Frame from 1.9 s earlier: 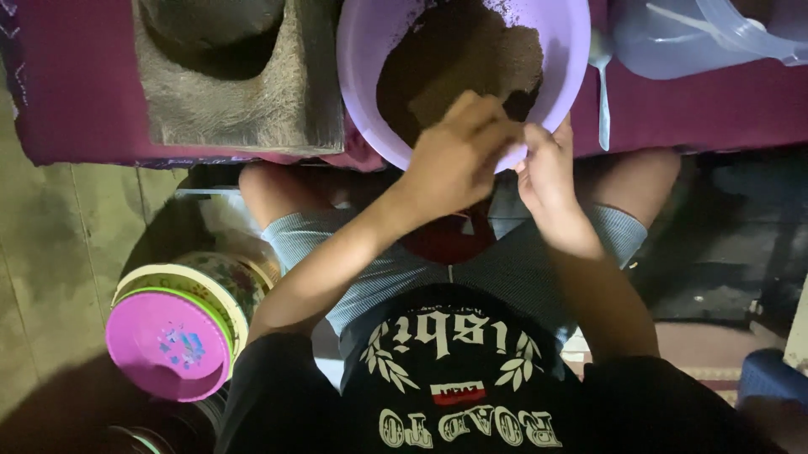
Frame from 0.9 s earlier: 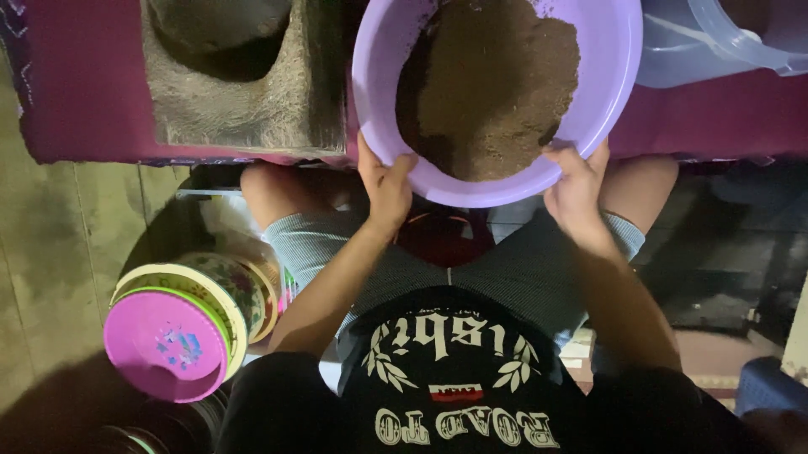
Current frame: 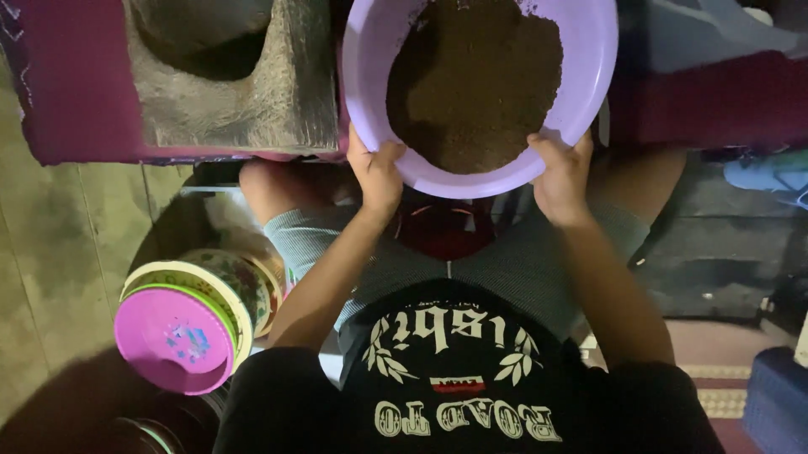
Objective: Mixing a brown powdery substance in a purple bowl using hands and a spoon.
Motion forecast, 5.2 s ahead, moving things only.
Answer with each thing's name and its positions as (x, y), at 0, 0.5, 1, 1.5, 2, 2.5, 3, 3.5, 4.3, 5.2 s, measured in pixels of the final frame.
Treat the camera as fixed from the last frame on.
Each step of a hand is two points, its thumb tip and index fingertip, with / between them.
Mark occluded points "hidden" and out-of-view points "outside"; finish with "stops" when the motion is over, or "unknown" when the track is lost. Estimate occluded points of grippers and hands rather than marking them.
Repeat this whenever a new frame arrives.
purple plastic bowl of brown powder: (480, 66) (478, 62) (474, 59) (469, 61) (461, 61) (471, 73) (469, 73) (475, 72) (469, 67) (484, 65)
left hand: (398, 149)/(377, 110) (391, 143)/(391, 132) (391, 145)/(387, 137) (391, 147)/(385, 142) (388, 151)/(377, 155) (402, 165)/(386, 126) (403, 156)/(395, 161) (409, 158)/(403, 171) (407, 145)/(399, 168) (408, 137)/(406, 156)
right hand: (527, 141)/(550, 108) (537, 116)/(611, 62) (414, 127)/(415, 113) (426, 122)/(431, 118) (484, 105)/(487, 106) (490, 115)/(493, 114) (487, 114)/(486, 114) (488, 113)/(489, 115) (484, 111)/(482, 111) (468, 110)/(476, 110)

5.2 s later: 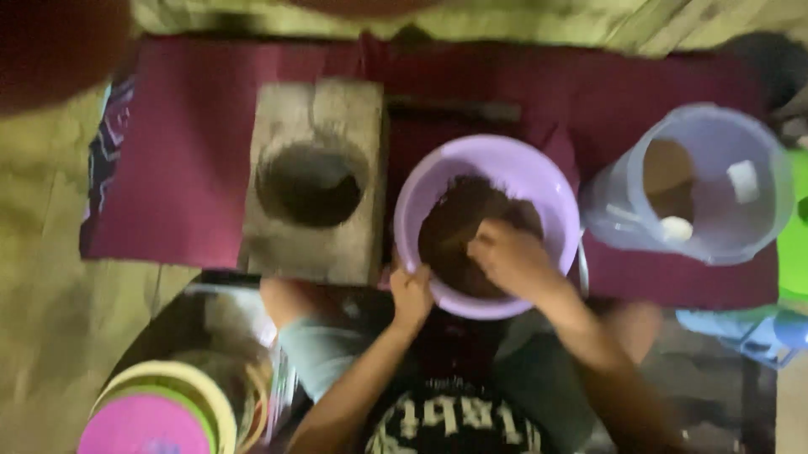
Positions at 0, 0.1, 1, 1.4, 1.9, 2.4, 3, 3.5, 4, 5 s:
purple plastic bowl of brown powder: (486, 224) (483, 223) (476, 245) (482, 230) (487, 216) (482, 216) (481, 215) (477, 215) (477, 212) (484, 219)
right hand: (474, 253)/(479, 254) (483, 250)/(484, 246) (485, 258)/(489, 252) (496, 255)/(501, 253) (489, 265)/(496, 262) (484, 264)/(484, 253) (479, 262)/(487, 263) (472, 257)/(476, 252) (473, 258)/(477, 254) (327, 179)/(327, 180)

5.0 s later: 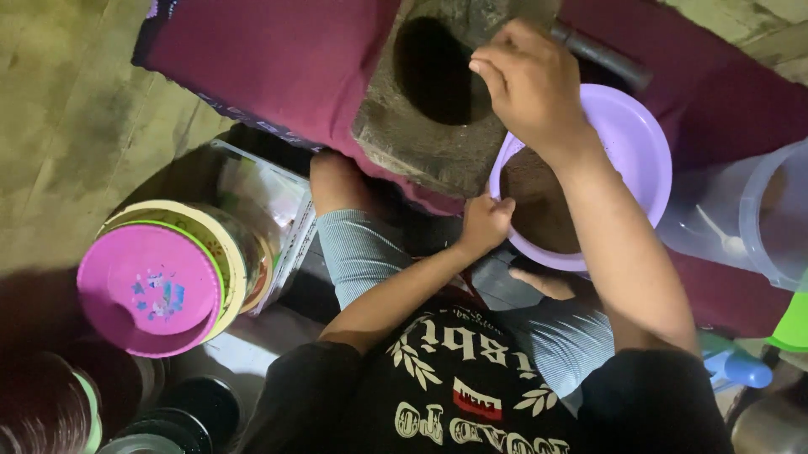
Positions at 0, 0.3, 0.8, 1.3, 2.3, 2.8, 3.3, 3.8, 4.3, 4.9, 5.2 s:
purple plastic bowl of brown powder: (581, 177) (580, 178) (586, 177) (596, 179) (584, 175) (584, 170) (586, 169) (581, 177) (584, 188) (604, 186) (607, 185)
left hand: (507, 204)/(497, 218) (510, 205)/(501, 215) (504, 205)/(502, 218) (512, 203)/(507, 212) (496, 209)/(491, 204) (501, 209)/(496, 206) (503, 210)/(504, 202) (500, 206)/(499, 208) (497, 209)/(494, 202) (510, 214)/(510, 162) (513, 207)/(514, 163)
right hand: (479, 61)/(479, 62) (538, 85)/(539, 77) (603, 233)/(606, 227) (553, 216)/(562, 216) (555, 185)/(552, 173) (557, 139)/(553, 135) unknown

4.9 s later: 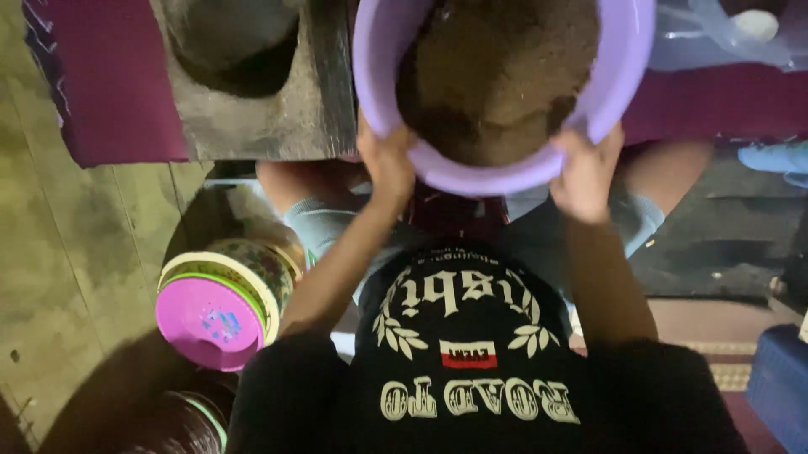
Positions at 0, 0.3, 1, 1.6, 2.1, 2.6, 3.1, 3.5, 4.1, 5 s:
purple plastic bowl of brown powder: (504, 61) (504, 58) (506, 58) (500, 51) (515, 57) (510, 79) stops
left hand: (410, 149)/(379, 92) (409, 141)/(386, 90) (411, 151)/(388, 98) (405, 147)/(385, 102) (412, 159)/(384, 107) (403, 123)/(368, 89) (474, 98)/(483, 87) (489, 91)/(489, 82) (474, 120)/(478, 116) (457, 104)/(456, 90)
right hand: (553, 146)/(584, 105) (552, 147)/(580, 110) (550, 155)/(583, 112) (550, 141)/(580, 108) (547, 162)/(585, 120) (555, 156)/(563, 142) (556, 151)/(566, 129) (554, 150)/(562, 133) (555, 147)/(567, 124) (552, 147)/(562, 132)

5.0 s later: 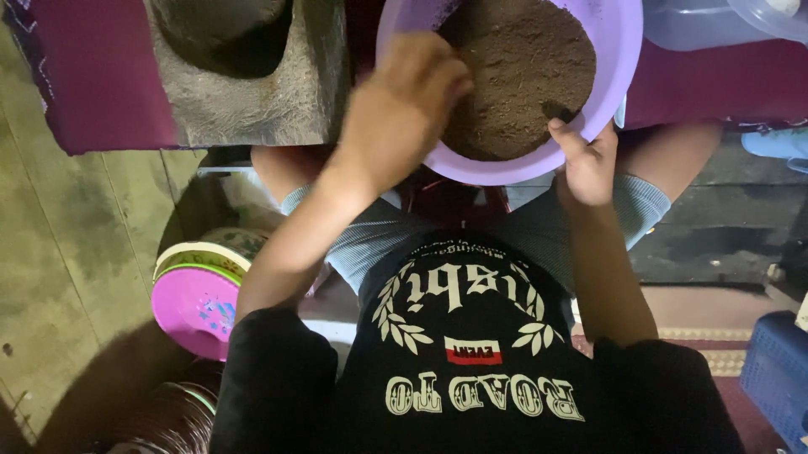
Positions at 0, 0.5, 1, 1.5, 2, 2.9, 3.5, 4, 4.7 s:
left hand: (455, 82)/(454, 67) (264, 21)/outside (472, 113)/(476, 109) (464, 115)/(476, 103) (453, 72)/(450, 60) (469, 82)/(466, 68) (235, 20)/outside (483, 121)/(491, 108) (540, 121)/(543, 116)
right hand: (557, 130)/(567, 114) (561, 130)/(571, 114) (561, 129)/(573, 114) (558, 129)/(570, 107) (559, 130)/(571, 106) (556, 128)/(569, 107) (559, 137)/(571, 106) (586, 106)/(569, 123) (598, 106)/(572, 98)

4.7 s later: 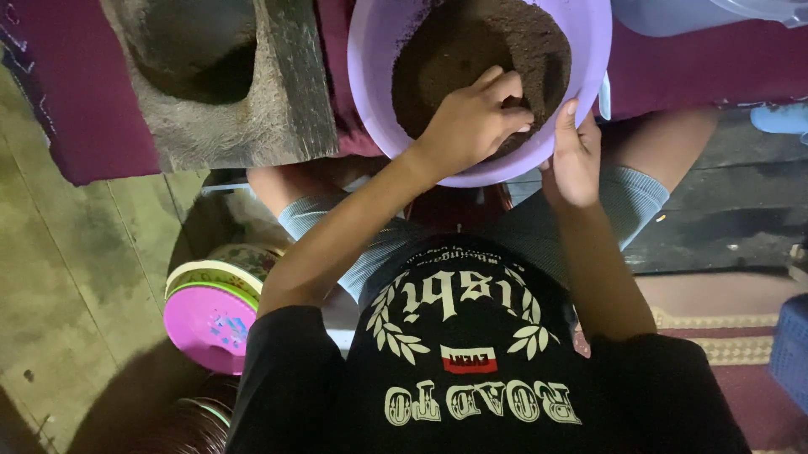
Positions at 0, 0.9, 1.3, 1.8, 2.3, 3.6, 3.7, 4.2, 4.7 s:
purple plastic bowl of brown powder: (480, 63) (476, 64) (476, 65) (477, 65) (479, 49) (461, 83) (461, 84) (465, 87) (479, 104)
left hand: (518, 123)/(522, 118) (520, 122)/(526, 121) (529, 123)/(524, 120) (496, 101)/(494, 96) (274, 90)/(267, 83) (419, 131)/(420, 132) (442, 137)/(438, 139) (406, 133)/(403, 126) (386, 152)/(370, 138)
right hand: (575, 105)/(549, 98) (573, 104)/(548, 100) (571, 108)/(548, 96) (570, 108)/(549, 100) (563, 116)/(552, 110) (553, 113)/(533, 141) (552, 115)/(533, 141) (527, 138)/(536, 145) (624, 112)/(587, 118)

